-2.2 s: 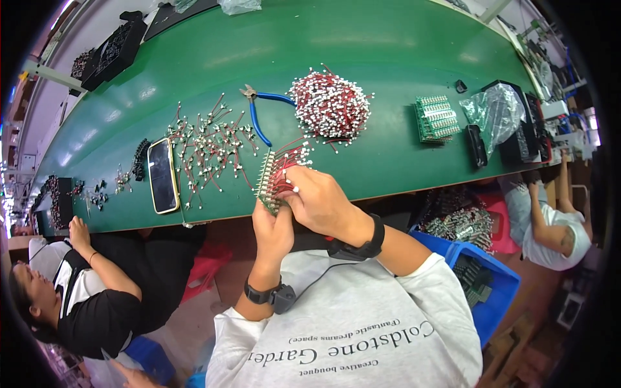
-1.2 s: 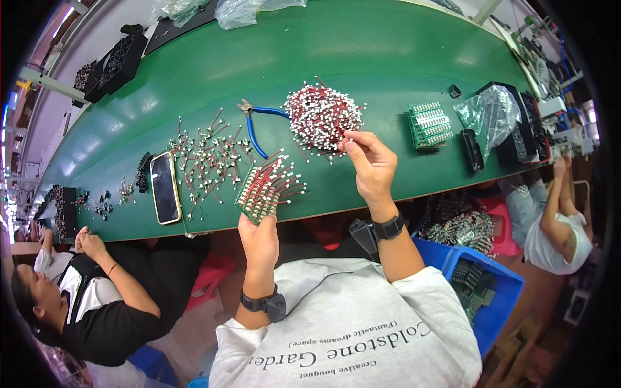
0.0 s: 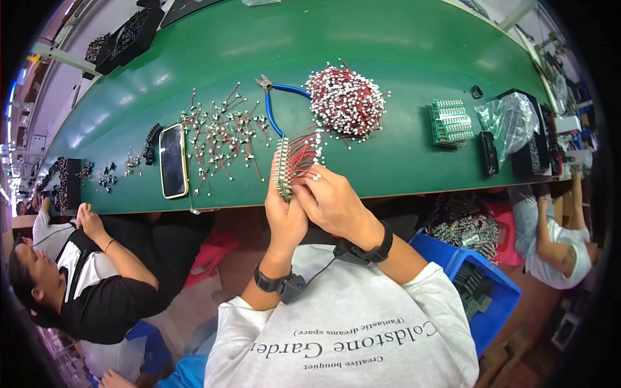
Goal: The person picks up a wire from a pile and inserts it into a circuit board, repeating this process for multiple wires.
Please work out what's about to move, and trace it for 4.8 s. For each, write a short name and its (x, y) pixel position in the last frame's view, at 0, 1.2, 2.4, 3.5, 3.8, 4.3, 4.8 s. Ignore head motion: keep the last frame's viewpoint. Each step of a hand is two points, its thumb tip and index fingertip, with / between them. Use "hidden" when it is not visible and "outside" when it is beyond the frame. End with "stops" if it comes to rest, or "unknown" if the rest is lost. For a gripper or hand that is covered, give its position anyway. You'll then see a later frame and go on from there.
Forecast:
green circuit board with wires: (285, 169) (285, 175) (269, 177) (268, 170) (273, 167) (272, 170) (272, 172)
red wire with white connectors: hidden hidden (347, 137) (325, 140) (292, 198) (290, 180) (286, 180)
left hand: (299, 179)/(296, 165) (303, 188)/(302, 174) (280, 197)/(276, 173) (282, 190)/(275, 164) (288, 186)/(281, 165) (293, 184)/(285, 167) (289, 186)/(284, 170)
right hand: (299, 189)/(296, 181) (300, 197)/(299, 188) (360, 137)/(360, 130) (326, 146)/(325, 141) (293, 198)/(294, 192) (287, 196)/(289, 190) (288, 194)/(286, 189)

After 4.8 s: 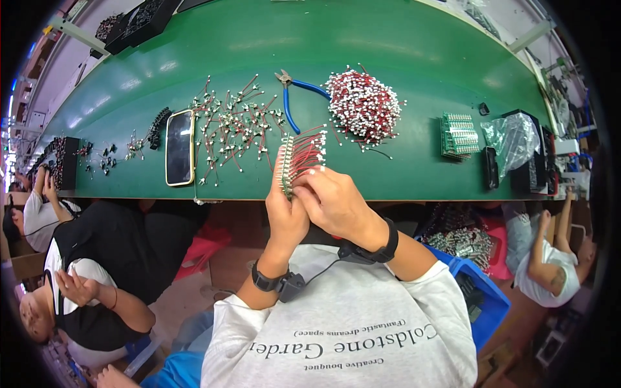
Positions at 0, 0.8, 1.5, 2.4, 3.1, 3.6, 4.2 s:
green circuit board with wires: (287, 167) (269, 170) (286, 167) (284, 174) (290, 171) (291, 172) (267, 169)
red wire with white connectors: hidden (372, 151) (338, 177) (312, 180) (312, 180) (311, 183) hidden
left hand: (303, 182)/(299, 165) (279, 194)/(274, 162) (297, 191)/(294, 158) (295, 175)/(292, 157) (300, 198)/(300, 168) (302, 198)/(304, 170) (278, 193)/(274, 161)
right hand: (302, 190)/(302, 185) (376, 156)/(377, 151) (346, 179)/(342, 175) (311, 182)/(314, 178) (312, 184)/(313, 179) (313, 186)/(312, 179) (343, 148)/(337, 142)

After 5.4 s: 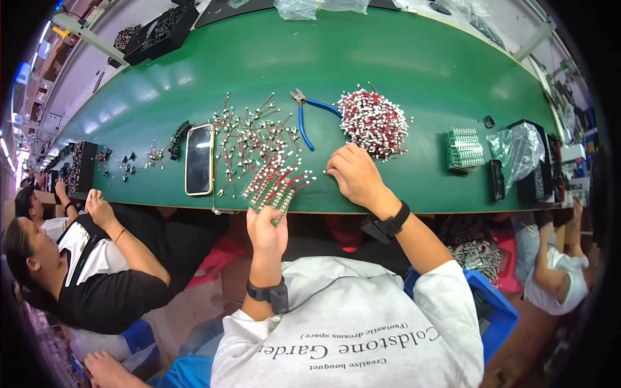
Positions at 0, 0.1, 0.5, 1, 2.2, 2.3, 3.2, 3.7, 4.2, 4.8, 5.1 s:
green circuit board with wires: (268, 191) (267, 191) (281, 187) (273, 190) (277, 205) (276, 205) (282, 198) (280, 191) (283, 195) stops
red wire with white connectors: (327, 171) (327, 170) (315, 185) (296, 208) (305, 195) (305, 195) hidden hidden hidden hidden hidden
red wire with white connectors: hidden hidden hidden hidden hidden hidden (339, 153) (314, 193) (305, 197) stops
left hand: (277, 212)/(271, 178) (276, 211)/(270, 178) (290, 207)/(281, 185) (279, 218)/(277, 174) (281, 231)/(277, 177) (279, 229)/(275, 176) (278, 214)/(282, 170) (276, 210)/(277, 165) (285, 217)/(279, 164) (289, 221)/(279, 163) (290, 223)/(280, 166)
right hand: (332, 173)/(331, 166) (333, 171)/(332, 162) (339, 170)/(339, 167) (300, 208)/(302, 202) (323, 198)/(315, 190) (337, 185)/(330, 178) (341, 151)/(339, 148) (320, 192)/(319, 187) (309, 201)/(311, 197) (304, 208)/(307, 203) (309, 215)/(311, 210)

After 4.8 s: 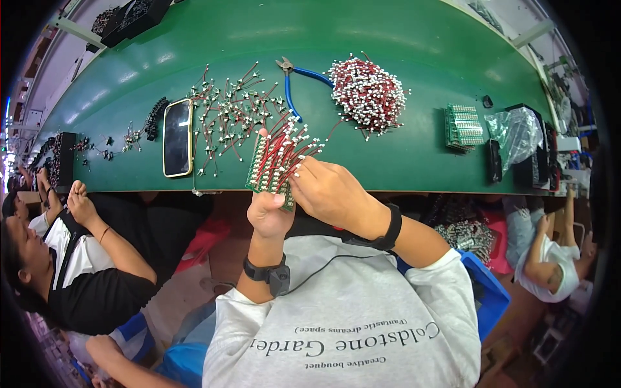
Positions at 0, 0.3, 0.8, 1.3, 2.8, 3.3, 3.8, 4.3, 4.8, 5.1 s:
green circuit board with wires: (272, 172) (272, 172) (270, 175) (272, 181) (272, 173) (274, 175) (263, 178) (264, 178) (260, 170) (259, 171)
red wire with white connectors: (334, 130) (334, 130) (334, 130) (334, 130) (297, 177) (295, 178) hidden hidden hidden hidden
red wire with white connectors: hidden hidden hidden hidden hidden hidden hidden (339, 144) (328, 178) (320, 166)
left hand: (278, 199)/(265, 135) (279, 201)/(266, 138) (279, 206)/(265, 140) (276, 209)/(265, 147) (280, 202)/(275, 138) (284, 208)/(266, 144) (271, 205)/(258, 145) (268, 203)/(258, 145) (257, 189)/(253, 143) (256, 188)/(253, 143)
right hand: (293, 184)/(297, 179) (300, 191)/(302, 186) (293, 192)/(297, 189) (299, 179)/(299, 171) (297, 189)/(298, 181) (303, 190)/(303, 183) (366, 145)/(363, 140) (342, 143)/(343, 137) (321, 165)/(312, 165) (319, 155)/(312, 163)

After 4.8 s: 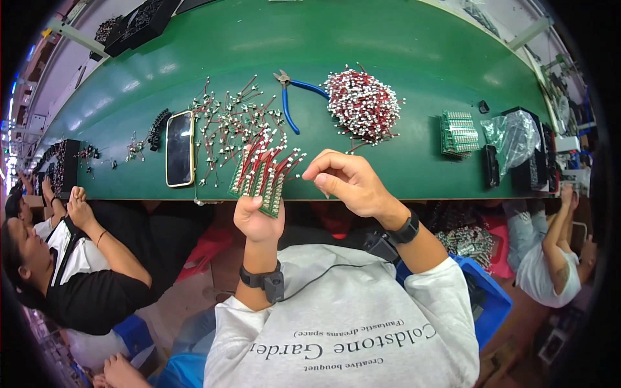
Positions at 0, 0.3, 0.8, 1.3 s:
green circuit board with wires: (258, 181) (257, 182) (256, 182) (271, 184)
red wire with white connectors: (323, 188) (316, 177) (318, 185) (294, 188)
left hand: (255, 199)/(252, 154) (254, 198)/(252, 155) (253, 199)/(251, 156) (275, 205)/(261, 144)
right hand: (316, 176)/(308, 176) (314, 166)/(308, 174) (316, 172)/(311, 172) (294, 203)/(296, 196)

